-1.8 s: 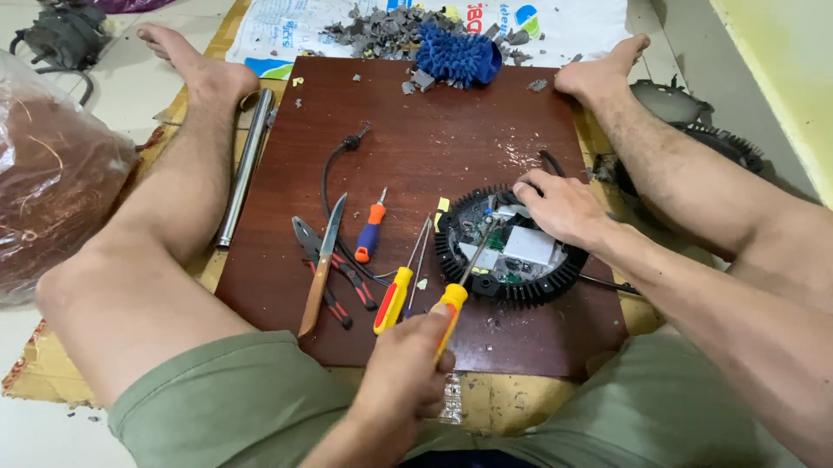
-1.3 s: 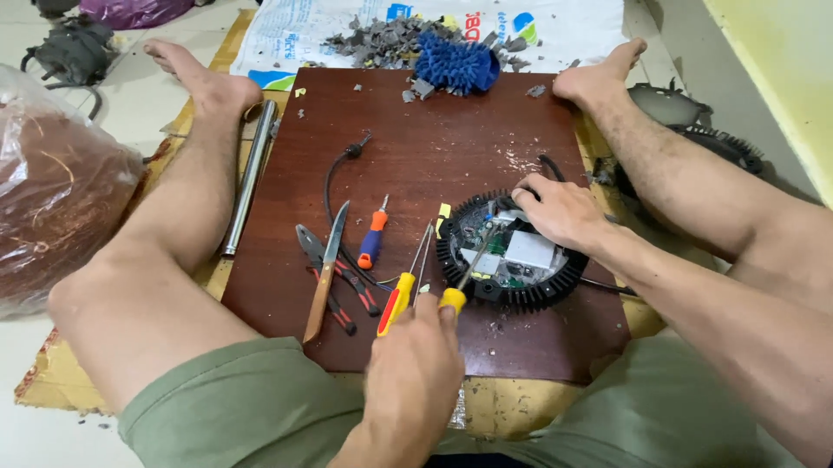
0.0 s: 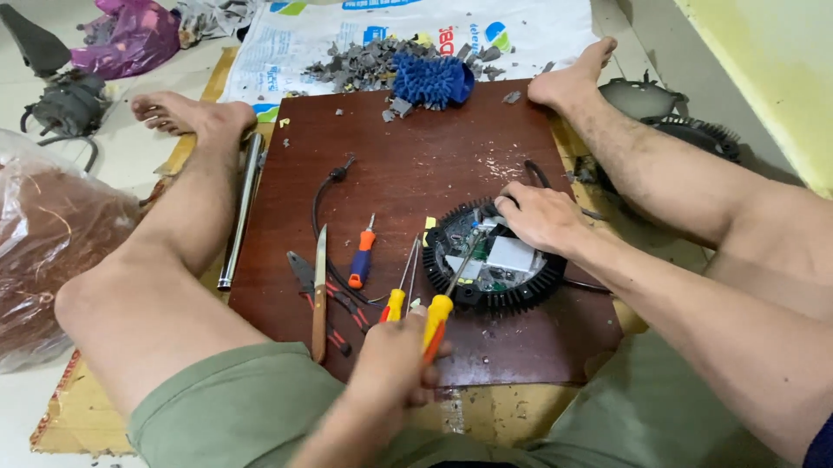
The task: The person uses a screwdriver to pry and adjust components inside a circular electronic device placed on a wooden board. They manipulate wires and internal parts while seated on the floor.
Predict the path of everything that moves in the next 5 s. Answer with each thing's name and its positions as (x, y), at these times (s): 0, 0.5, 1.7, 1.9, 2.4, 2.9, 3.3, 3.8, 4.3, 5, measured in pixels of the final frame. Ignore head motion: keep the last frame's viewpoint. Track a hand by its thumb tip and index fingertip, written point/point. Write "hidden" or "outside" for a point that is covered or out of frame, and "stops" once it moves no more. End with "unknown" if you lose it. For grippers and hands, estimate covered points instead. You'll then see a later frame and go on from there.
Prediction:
left hand: (416, 309)/(442, 340) (416, 318)/(419, 331) (443, 342)/(404, 328) (407, 312)/(425, 346) (409, 315)/(438, 344) (418, 300)/(441, 336) (411, 311)/(437, 346) (442, 334)/(399, 332) (429, 334)/(393, 335) (453, 319)/(427, 340)

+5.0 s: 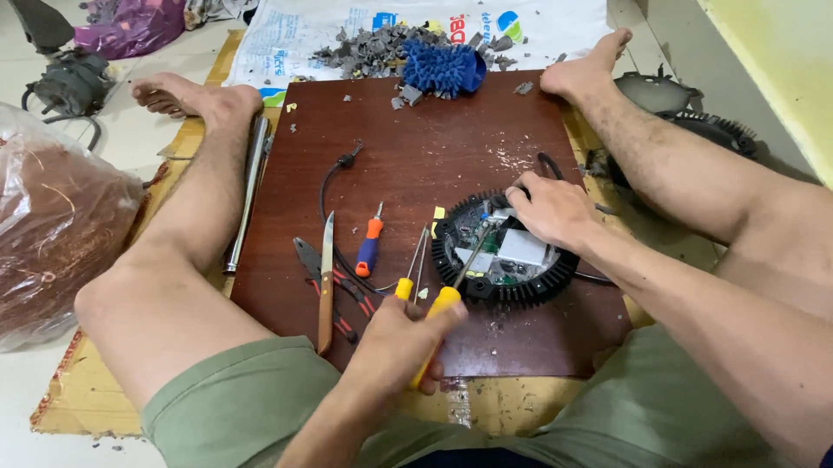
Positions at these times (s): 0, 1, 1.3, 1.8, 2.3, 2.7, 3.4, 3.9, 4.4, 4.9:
large yellow and red screwdriver: (446, 300) (438, 298) (440, 297) (448, 300) (440, 294) (415, 271) (390, 259) stops
left hand: (461, 308)/(434, 329) (441, 312)/(412, 330) (418, 285)/(441, 312) (424, 278)/(440, 315) (450, 295)/(425, 314) (408, 275)/(396, 296) (490, 224)/(487, 224) (493, 221)/(488, 225) (480, 216)/(472, 220) (471, 226)/(474, 233)

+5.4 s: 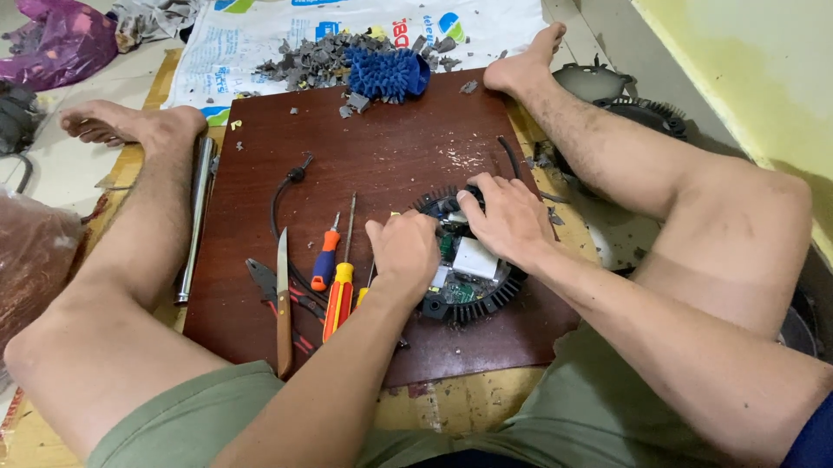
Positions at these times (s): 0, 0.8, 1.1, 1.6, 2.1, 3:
round black finned housing with grey interior: (639, 125) (614, 155) (612, 150) (606, 157) (597, 199) (602, 195)
left hand: (421, 236)/(435, 242) (424, 241)/(423, 239) (430, 252)/(422, 244) (430, 253)/(423, 248) (427, 210)/(416, 215) (375, 326)/(352, 306)
right hand: (464, 194)/(471, 188) (638, 173)/(631, 197) (621, 177)/(608, 188) (630, 172)/(615, 173) (614, 200)/(632, 224) (477, 190)/(495, 181)

